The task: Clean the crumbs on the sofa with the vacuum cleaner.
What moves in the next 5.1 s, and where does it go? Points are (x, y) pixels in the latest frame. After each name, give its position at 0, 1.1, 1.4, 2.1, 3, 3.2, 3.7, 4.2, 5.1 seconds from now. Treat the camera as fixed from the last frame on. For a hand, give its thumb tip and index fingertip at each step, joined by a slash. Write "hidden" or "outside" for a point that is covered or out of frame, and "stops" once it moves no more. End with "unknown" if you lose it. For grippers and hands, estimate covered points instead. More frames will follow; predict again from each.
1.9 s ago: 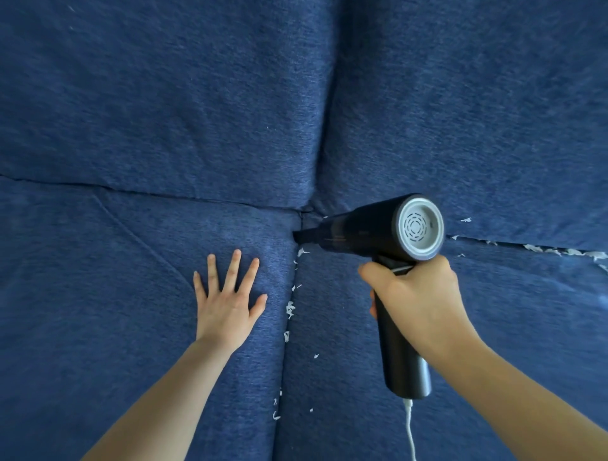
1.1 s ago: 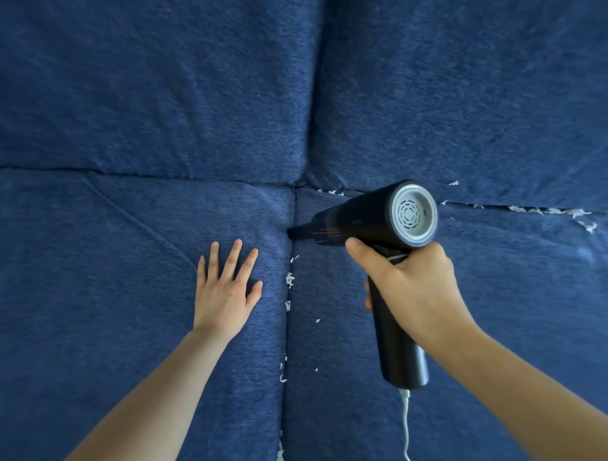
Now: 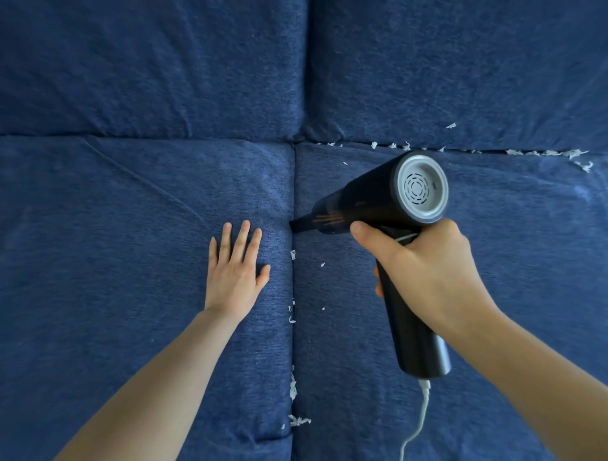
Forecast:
black handheld vacuum cleaner: (385, 210) (483, 293) (489, 348) (414, 337) (412, 361) (423, 390) (416, 435) outside outside
left hand: (264, 267)/(253, 234) (267, 319)/(260, 282) (271, 335)/(262, 298) (270, 340)/(269, 303) (278, 361)/(270, 315) (275, 362)/(271, 315) (269, 359)/(280, 324) (274, 399)/(267, 354) (251, 392)/(258, 358)
right hand: (355, 224)/(379, 265) (444, 317)/(472, 358) (451, 379)/(484, 417) (379, 349)/(401, 382) (372, 381)/(397, 408) (382, 420)/(413, 445) outside outside outside

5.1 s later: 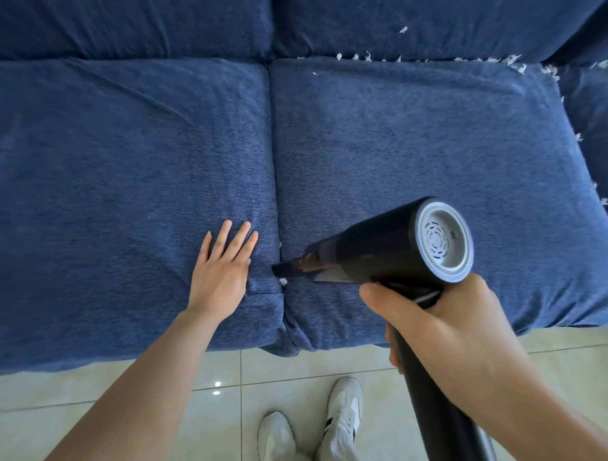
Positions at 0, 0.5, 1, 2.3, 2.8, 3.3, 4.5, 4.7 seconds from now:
black handheld vacuum cleaner: (394, 263) (388, 282) (380, 228) (421, 203) (439, 52) outside (364, 1) outside
left hand: (244, 260)/(249, 233) (270, 276)/(250, 236) (254, 274)/(242, 246) (277, 263)/(271, 226) (313, 171)/(302, 140) (331, 107)/(318, 81) unknown
right hand: (365, 293)/(396, 333) (364, 307)/(388, 339) (351, 247)/(372, 270) (407, 227)/(433, 260) (415, 73)/(437, 95) (395, 11)/(414, 33) (381, 18)/(387, 0) (397, 12)/outside

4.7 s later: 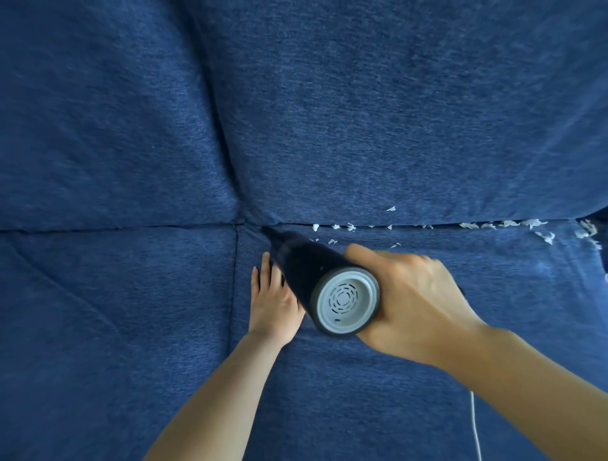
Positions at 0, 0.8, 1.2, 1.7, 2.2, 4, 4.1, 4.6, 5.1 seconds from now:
black handheld vacuum cleaner: (326, 283) (471, 311) (457, 296) (459, 289) (518, 286) (547, 291) (535, 291) (532, 288) (527, 299)
left hand: (300, 296)/(283, 261) (318, 279)/(297, 249) (320, 278)/(301, 251) (319, 276)/(301, 258) (361, 267)/(333, 244) (363, 272)/(348, 261) (360, 271)/(348, 260) stops
right hand: (353, 313)/(358, 283) (510, 345)/(499, 316) (492, 320)/(489, 295) (490, 309)/(484, 284) (550, 291)/(540, 279) (568, 300)/(566, 276) (571, 297)/(558, 282) (567, 297)/(557, 282) (555, 302)/(550, 285)

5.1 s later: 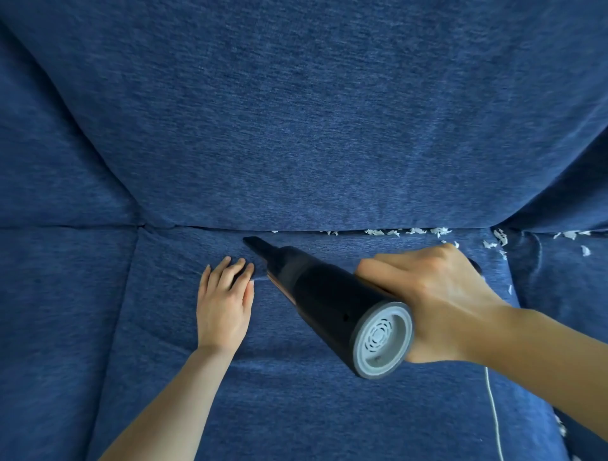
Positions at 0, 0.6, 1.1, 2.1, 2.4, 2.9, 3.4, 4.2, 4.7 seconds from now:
black handheld vacuum cleaner: (347, 312) (388, 290) (412, 297) hidden hidden hidden hidden hidden (451, 309)
left hand: (245, 279)/(242, 267) (261, 278)/(263, 262) (259, 287)/(262, 277) unknown
right hand: (374, 316)/(370, 297) (419, 299)/(420, 277) (444, 309)/(444, 290) unknown

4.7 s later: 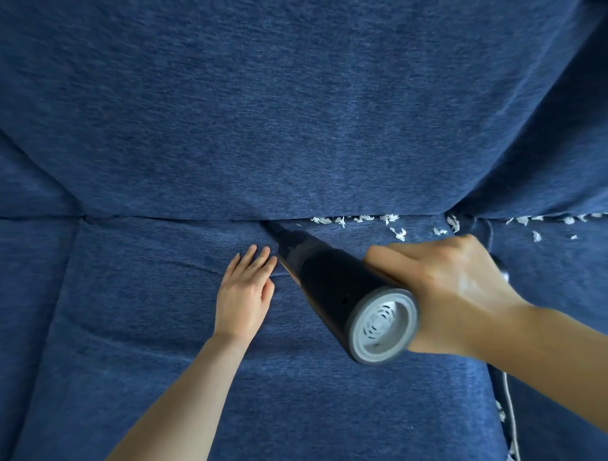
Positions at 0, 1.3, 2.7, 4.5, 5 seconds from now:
black handheld vacuum cleaner: (350, 295) (450, 287) (501, 288) (580, 315) outside
left hand: (264, 274)/(270, 262) (322, 278)/(320, 253) (338, 276)/(352, 244) (397, 281)/(392, 260) (400, 282)/(388, 269)
right hand: (385, 300)/(386, 289) (497, 297)/(496, 284) (544, 297)/(548, 284) (603, 361)/(592, 304) unknown

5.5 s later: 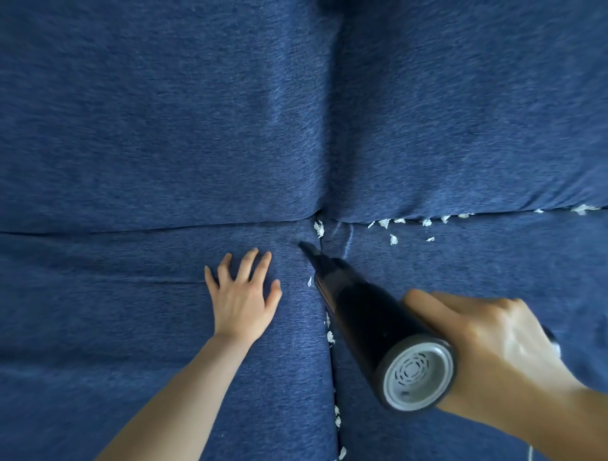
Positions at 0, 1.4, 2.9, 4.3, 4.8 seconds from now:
black handheld vacuum cleaner: (385, 333) (475, 263) (464, 313) (499, 381) (488, 411)
left hand: (273, 281)/(263, 261) (299, 332)/(277, 299) (307, 386)/(286, 340) (305, 394)/(294, 354) (299, 392)/(294, 355)
right hand: (410, 365)/(415, 335) (458, 303)/(481, 326) (432, 334)/(448, 337) (462, 419)/(479, 402) (458, 452)/(471, 429)

